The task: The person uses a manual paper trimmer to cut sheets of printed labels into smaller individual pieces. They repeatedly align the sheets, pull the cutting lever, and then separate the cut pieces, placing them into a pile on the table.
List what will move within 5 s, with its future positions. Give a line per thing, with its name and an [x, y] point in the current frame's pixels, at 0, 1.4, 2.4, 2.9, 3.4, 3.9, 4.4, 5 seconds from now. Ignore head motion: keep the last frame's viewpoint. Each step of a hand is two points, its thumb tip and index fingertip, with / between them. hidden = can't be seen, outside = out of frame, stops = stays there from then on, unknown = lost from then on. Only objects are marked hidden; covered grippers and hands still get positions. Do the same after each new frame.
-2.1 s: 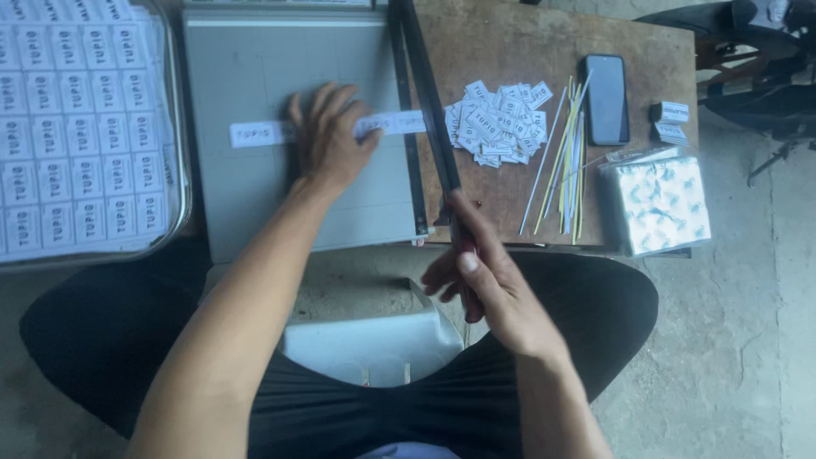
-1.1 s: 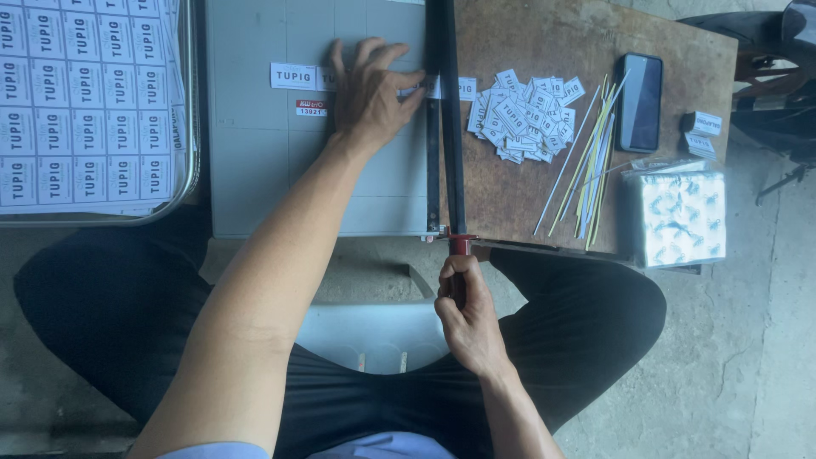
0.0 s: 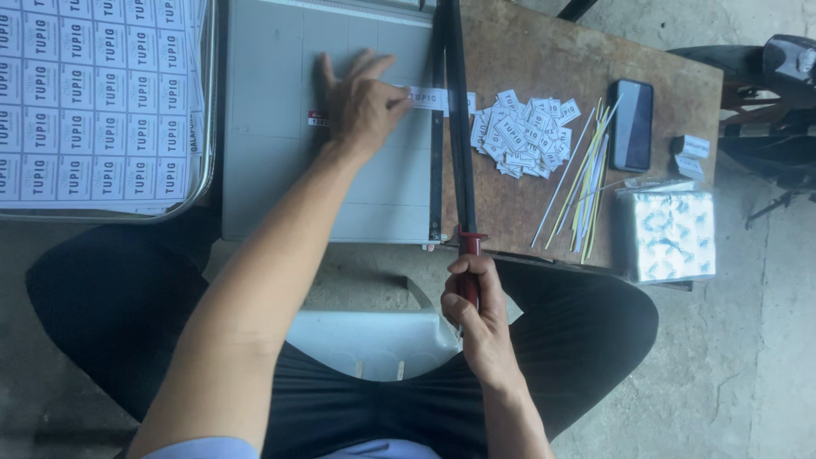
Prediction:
trimmer blade lever with red handle: [463, 166] [449, 158] [457, 162] [454, 161] [451, 162] [446, 158] [460, 161] [455, 161]
narrow strip of TUPIG labels: [402, 97] [403, 97] [430, 95] [431, 97] [429, 94] [423, 92] [414, 92] [441, 91]
left hand: [408, 107]/[404, 101] [413, 103]/[410, 97] [424, 104]/[420, 101] [422, 103]/[420, 92] [419, 101]/[418, 88] [421, 99]/[420, 88] [383, 91]/[382, 85] [421, 95]/[417, 89]
right hand: [449, 300]/[451, 273] [437, 303]/[435, 278] [447, 307]/[451, 275] [446, 310]/[445, 279] [446, 311]/[442, 280] [438, 303]/[435, 275] [452, 302]/[455, 269] [447, 311]/[446, 276]

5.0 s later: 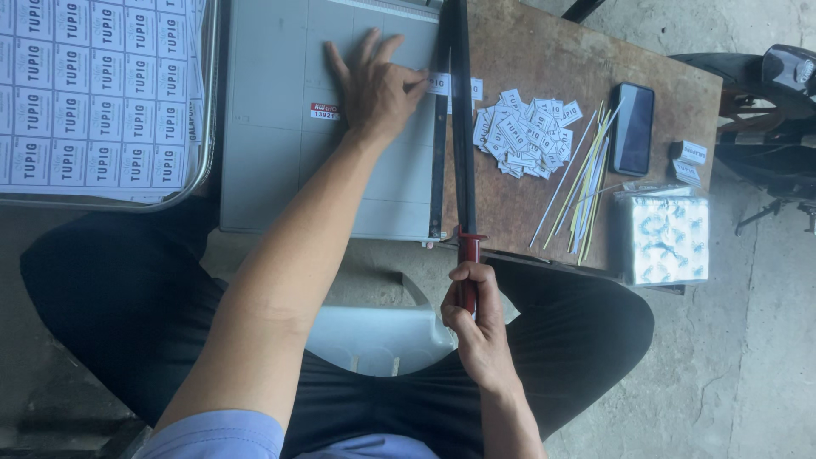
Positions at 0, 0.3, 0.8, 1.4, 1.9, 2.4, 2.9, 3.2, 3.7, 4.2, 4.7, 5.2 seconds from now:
trimmer blade lever with red handle: [464, 159] [460, 156] [458, 157] [449, 154] [474, 180] stops
narrow strip of TUPIG labels: [446, 85] [442, 84] [440, 85] [429, 83] [435, 154] hidden hidden hidden hidden hidden hidden hidden
sheet of TUPIG labels: [87, 105] [87, 105] [87, 105] [87, 105] [87, 105] [87, 105] [90, 79] [93, 76] [67, 79] outside [359, 114] [363, 151]
left hand: [426, 89]/[422, 82] [425, 87]/[423, 80] [422, 88]/[422, 78] [423, 88]/[420, 82] [422, 175]/[428, 157] [230, 133]/[217, 91] [207, 140]/[160, 79] [205, 145]/[164, 84] [185, 140]/[147, 79] [95, 69]/[95, 59] [347, 203]/[340, 200] [371, 194]/[365, 168]
right hand: [452, 311]/[451, 276] [449, 313]/[446, 281] [447, 313]/[444, 281] [434, 302]/[433, 277] [464, 169]/[484, 141] [481, 94]/[481, 82] [476, 165]/[478, 131] [478, 156]/[482, 116] [476, 163]/[474, 125] [546, 209]/[558, 176] [545, 255]/[553, 219] [520, 270]/[517, 214]

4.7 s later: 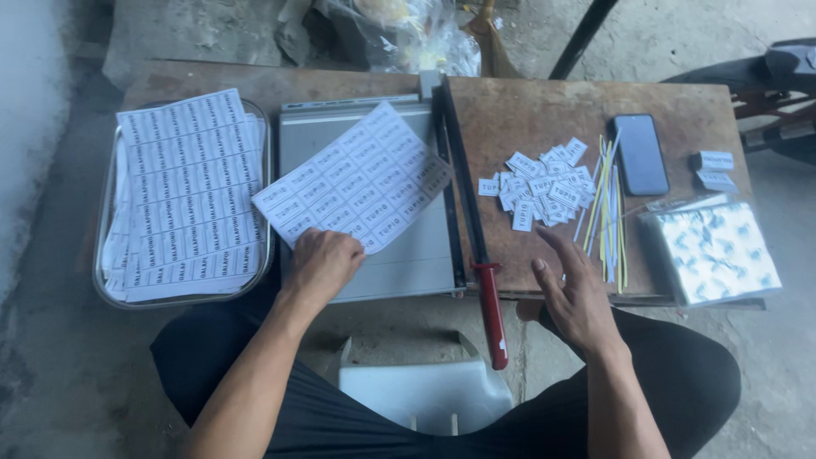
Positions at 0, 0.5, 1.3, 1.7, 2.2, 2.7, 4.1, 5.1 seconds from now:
sheet of TUPIG labels: [353, 182] [360, 209] [362, 183] [360, 178] [355, 173] [354, 174] [364, 192] [384, 180]
left hand: [366, 253]/[361, 252] [383, 242]/[376, 223] [434, 213]/[426, 126] [434, 210]/[428, 122] [435, 224]/[440, 208] [434, 244]/[441, 220] [401, 245]/[383, 224] [393, 224]/[362, 169]
right hand: [537, 261]/[541, 228] [507, 277]/[505, 230] [475, 327]/[475, 292] [479, 337]/[475, 301] [479, 338]/[472, 304] [476, 338]/[470, 301] [550, 181]/[546, 171] [467, 307]/[471, 295]

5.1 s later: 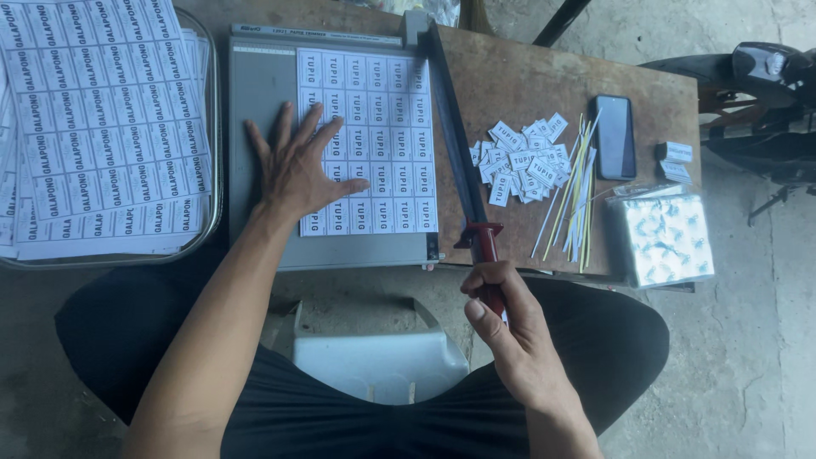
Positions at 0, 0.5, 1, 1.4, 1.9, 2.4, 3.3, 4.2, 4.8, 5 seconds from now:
trimmer blade lever with red handle: [468, 189] [463, 190] [461, 185] [457, 186] [454, 186] [459, 188] [443, 189] [457, 191] stops
sheet of TUPIG labels: [367, 143] [366, 141] [365, 133] [365, 139] [366, 139] [356, 145] [326, 185] [340, 135] stops
left hand: [368, 194]/[337, 125] [368, 192]/[339, 124] [419, 266]/[424, 219] [421, 268]/[425, 228] [419, 264]/[426, 228] [413, 250]/[396, 249] [410, 187]/[391, 163] [423, 175]/[419, 91] stops
right hand: [468, 307]/[467, 290] [466, 326]/[465, 303] [461, 323]/[462, 296] [459, 320]/[460, 296] [464, 330]/[461, 310] [511, 313]/[504, 278] [580, 206]/[586, 185] [458, 322]/[464, 297] [459, 324]/[459, 298] [459, 324]/[457, 297]

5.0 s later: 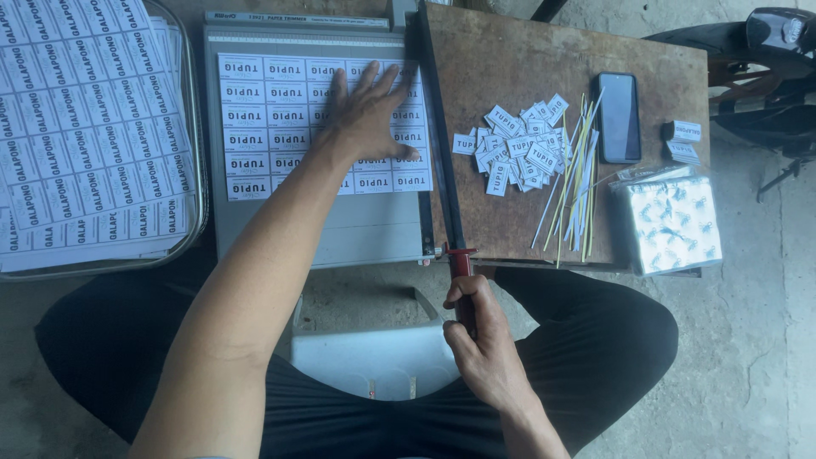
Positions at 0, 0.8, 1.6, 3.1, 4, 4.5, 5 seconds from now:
trimmer blade lever with red handle: [446, 185] [448, 185] [459, 187] [459, 187] [470, 175] [468, 179] [460, 187]
sheet of TUPIG labels: [325, 126] [327, 123] [323, 136] [364, 167] [365, 127] stops
left hand: [417, 165]/[410, 79] [410, 212]/[421, 186] [380, 231]/[362, 187] [383, 233]/[352, 193] [352, 198]/[339, 127] stops
right hand: [453, 328]/[451, 301] [457, 333]/[455, 308] [448, 183]/[446, 172] [564, 224]/[583, 186] [487, 304]/[481, 272] [479, 312]/[476, 284] [474, 326]/[470, 294]

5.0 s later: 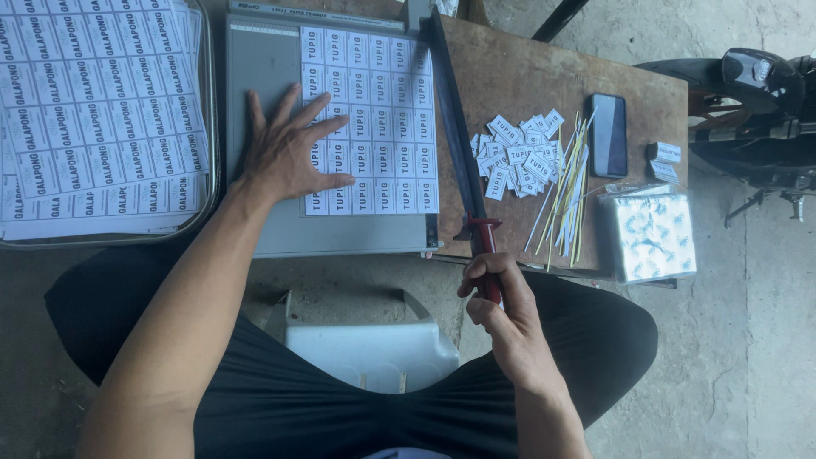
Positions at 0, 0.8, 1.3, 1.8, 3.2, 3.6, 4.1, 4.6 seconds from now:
trimmer blade lever with red handle: [467, 176] [456, 173] [427, 172] [490, 175] [490, 175] [469, 182] [464, 183] [462, 185]
sheet of TUPIG labels: [370, 124] [367, 124] [358, 128] [361, 154] [385, 148] [381, 140] stops
left hand: [352, 192]/[344, 124] [419, 254]/[427, 211] [413, 237]/[413, 207] [386, 191]/[373, 147] [422, 192]/[416, 116] [418, 186]/[416, 108] stops
right hand: [473, 309]/[471, 278] [472, 303]/[473, 268] [431, 311]/[425, 289] [455, 161]/[470, 147] [528, 306]/[522, 246] [465, 315]/[475, 303] [466, 325]/[469, 308] [464, 325]/[467, 307]

